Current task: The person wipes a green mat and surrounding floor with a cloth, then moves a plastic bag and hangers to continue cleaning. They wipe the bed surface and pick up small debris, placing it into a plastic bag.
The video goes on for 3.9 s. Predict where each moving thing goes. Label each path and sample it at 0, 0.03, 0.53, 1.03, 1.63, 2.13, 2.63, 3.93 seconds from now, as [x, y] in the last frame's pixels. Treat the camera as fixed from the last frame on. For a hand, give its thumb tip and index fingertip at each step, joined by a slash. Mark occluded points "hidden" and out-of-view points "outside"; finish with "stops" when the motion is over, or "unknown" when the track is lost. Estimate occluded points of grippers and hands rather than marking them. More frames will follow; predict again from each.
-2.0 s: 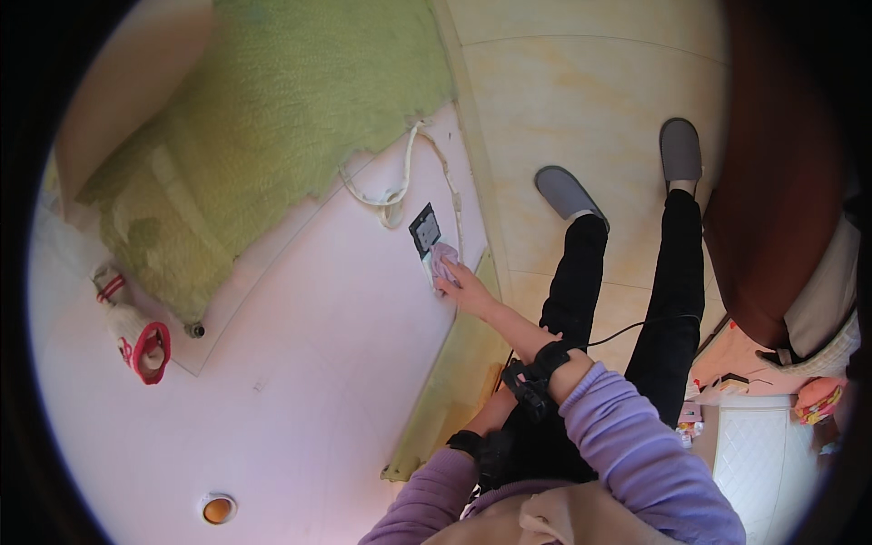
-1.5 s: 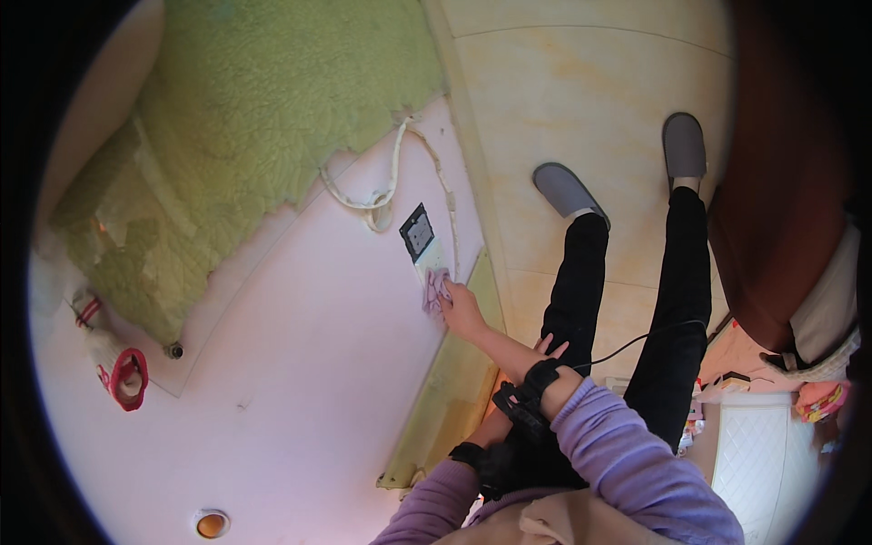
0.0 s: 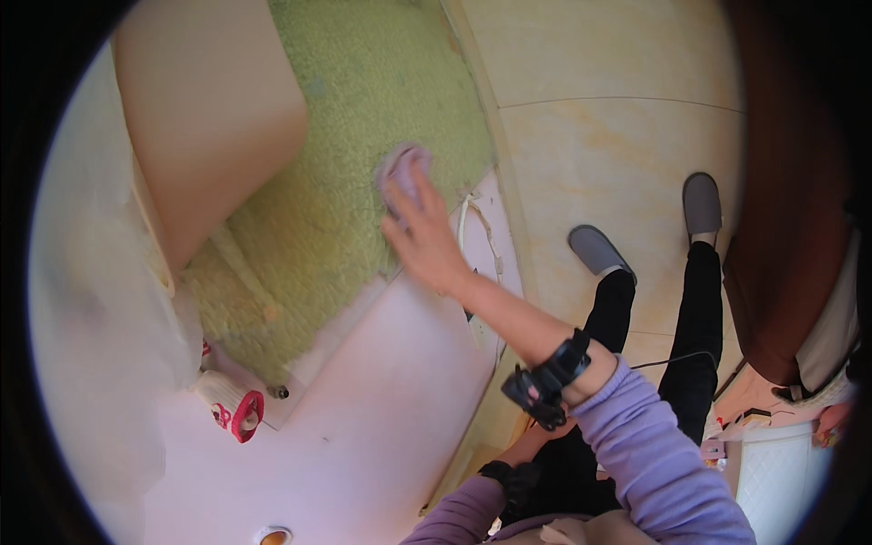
light purple cleaning cloth: [402, 174] [367, 190] [399, 193] [370, 213] [347, 228] [508, 190] [574, 276] hidden
left hand: [578, 411]/[578, 384] [577, 411]/[577, 384] [570, 395]/[579, 373] [577, 403]/[580, 373] [590, 391]/[591, 361] [571, 348]/[568, 325] [567, 274]/[572, 257] [718, 1]/[726, 22]
right hand: [397, 210]/[393, 175] [375, 248]/[364, 213] [395, 247]/[389, 213] [383, 269]/[360, 239] [368, 283]/[339, 249] [526, 228]/[504, 192] [607, 315]/[585, 260] unknown

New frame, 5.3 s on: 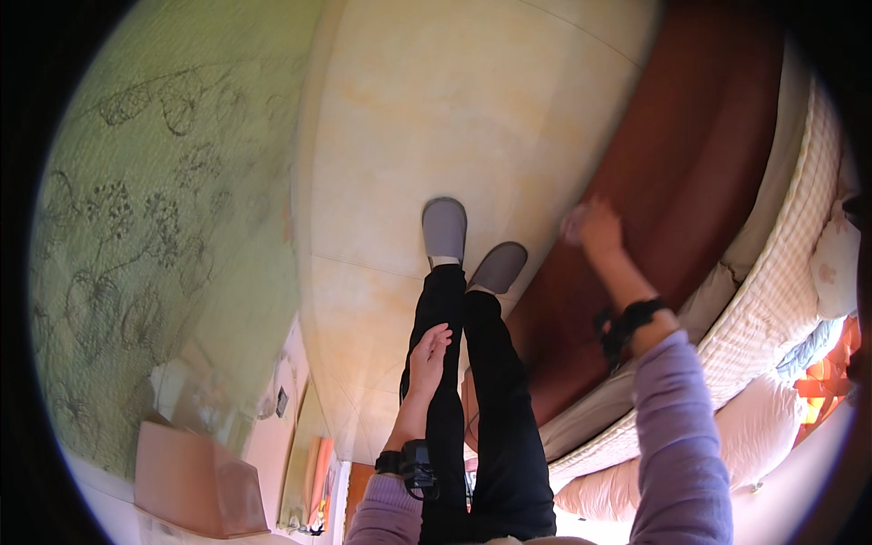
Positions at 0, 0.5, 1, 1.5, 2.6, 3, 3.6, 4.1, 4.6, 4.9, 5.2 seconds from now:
light purple cleaning cloth: [576, 225] [549, 292] [682, 92] [471, 266] [249, 182] hidden [267, 171] hidden [187, 134] [128, 285] [69, 194]
left hand: [442, 336]/[445, 326] [446, 326]/[452, 317] [460, 314]/[467, 304] [473, 264]/[472, 252] [241, 202]/[245, 177] unknown
right hand: [581, 225]/[588, 212] [554, 282]/[561, 276] [686, 123]/[688, 102] [494, 297]/[487, 277] [673, 196]/[708, 183] [675, 196]/[710, 184] [676, 197]/[713, 184] [676, 194]/[712, 181] stops

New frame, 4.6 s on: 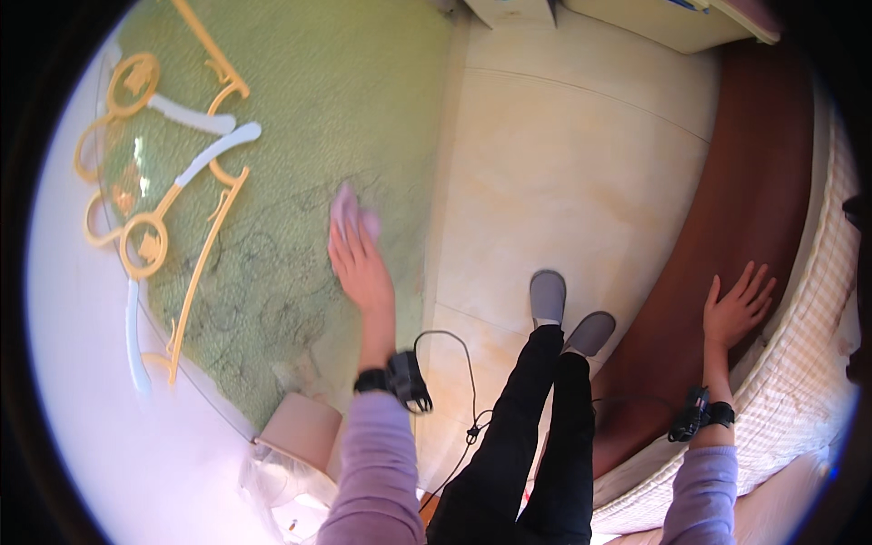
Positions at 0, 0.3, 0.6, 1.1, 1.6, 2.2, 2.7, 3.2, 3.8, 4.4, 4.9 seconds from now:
light purple cleaning cloth: [353, 215] [301, 306] [266, 243] [292, 175] [243, 259] [395, 331] [425, 209] [422, 369] [549, 434] outside outside
left hand: [362, 243]/[354, 217] [325, 312]/[305, 295] [296, 261]/[269, 242] [311, 205]/[293, 178] [283, 260]/[249, 246] [399, 345]/[398, 329] [425, 239]/[424, 219] [428, 367]/[428, 359] [542, 440]/[549, 419] outside outside

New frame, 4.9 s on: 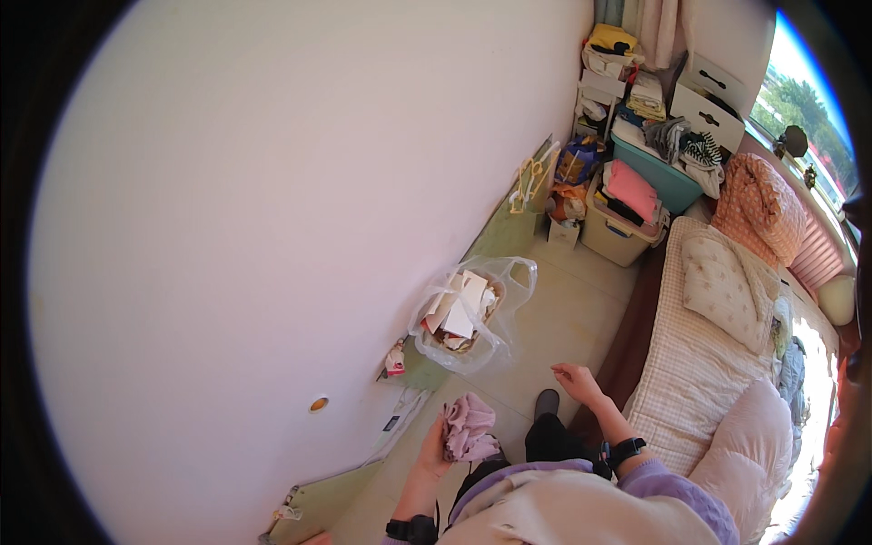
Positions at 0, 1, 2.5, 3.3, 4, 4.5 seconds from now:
light purple cleaning cloth: [470, 428] outside outside outside outside outside
left hand: [441, 409]/[463, 401] outside outside outside outside outside
right hand: [559, 375]/[555, 368] [405, 442]/[398, 444] outside outside outside outside

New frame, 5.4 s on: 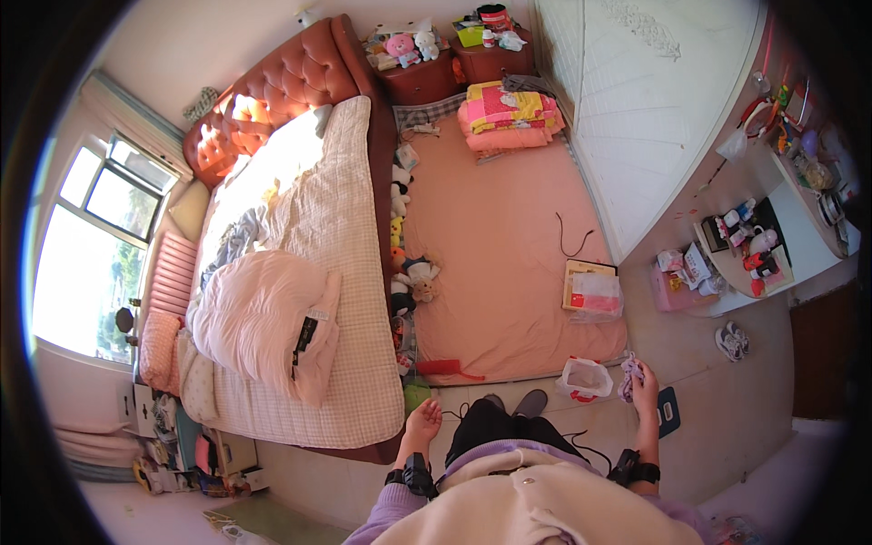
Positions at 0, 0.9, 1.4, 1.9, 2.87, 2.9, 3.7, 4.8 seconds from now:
light purple cleaning cloth: [631, 377] [629, 376] [625, 368] [631, 378] [643, 385] [643, 381] [626, 335] [614, 366]
left hand: [424, 402]/[428, 398] [427, 409]/[430, 403] [422, 413]/[427, 408] [421, 410]/[425, 405] [436, 353]/[440, 352] [436, 347]/[440, 347] [421, 285]/[425, 289] [437, 270]/[442, 274]
right hand: [635, 375]/[638, 360] [634, 371]/[634, 357] [629, 363]/[629, 349] [635, 375]/[638, 360] [646, 384]/[651, 372] [645, 379]/[651, 367] [627, 334]/[636, 321] [617, 366]/[626, 353]

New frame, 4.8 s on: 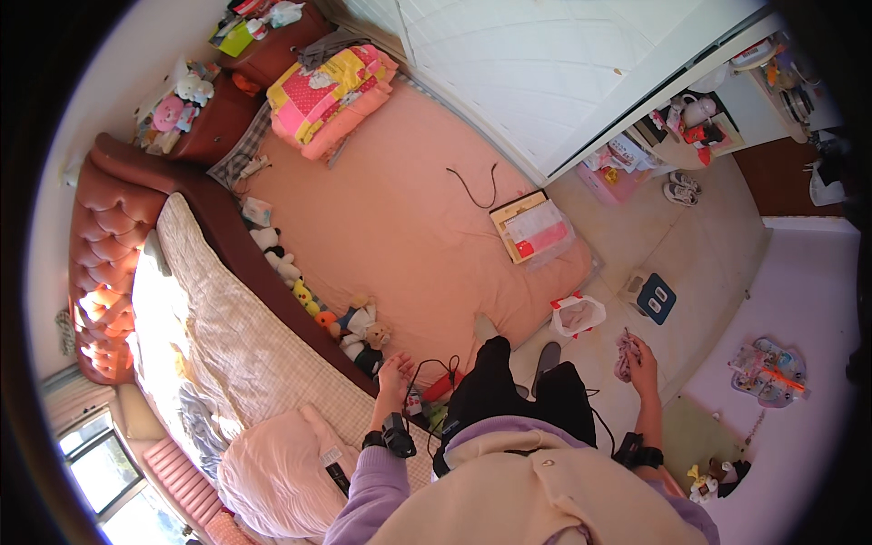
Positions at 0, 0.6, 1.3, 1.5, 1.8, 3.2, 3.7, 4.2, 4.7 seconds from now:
light purple cleaning cloth: [627, 356] [614, 344] [448, 259] [393, 241] [360, 197] [405, 138] [387, 157] [384, 159] [377, 161]
left hand: [395, 358]/[401, 353] [398, 357]/[404, 352] [441, 247]/[446, 246] [386, 234]/[394, 230] [353, 191]/[363, 185] [401, 137]/[403, 128] [385, 156]/[387, 149] [380, 157]/[381, 150] [374, 161]/[376, 153]
right hand: [629, 354]/[631, 336] [615, 338]/[619, 321] [484, 247]/[481, 235] [485, 210]/[484, 202] [449, 158]/[449, 154] [446, 148]/[452, 134] [453, 146]/[460, 133] [446, 134]/[445, 123] [438, 129]/[438, 128]

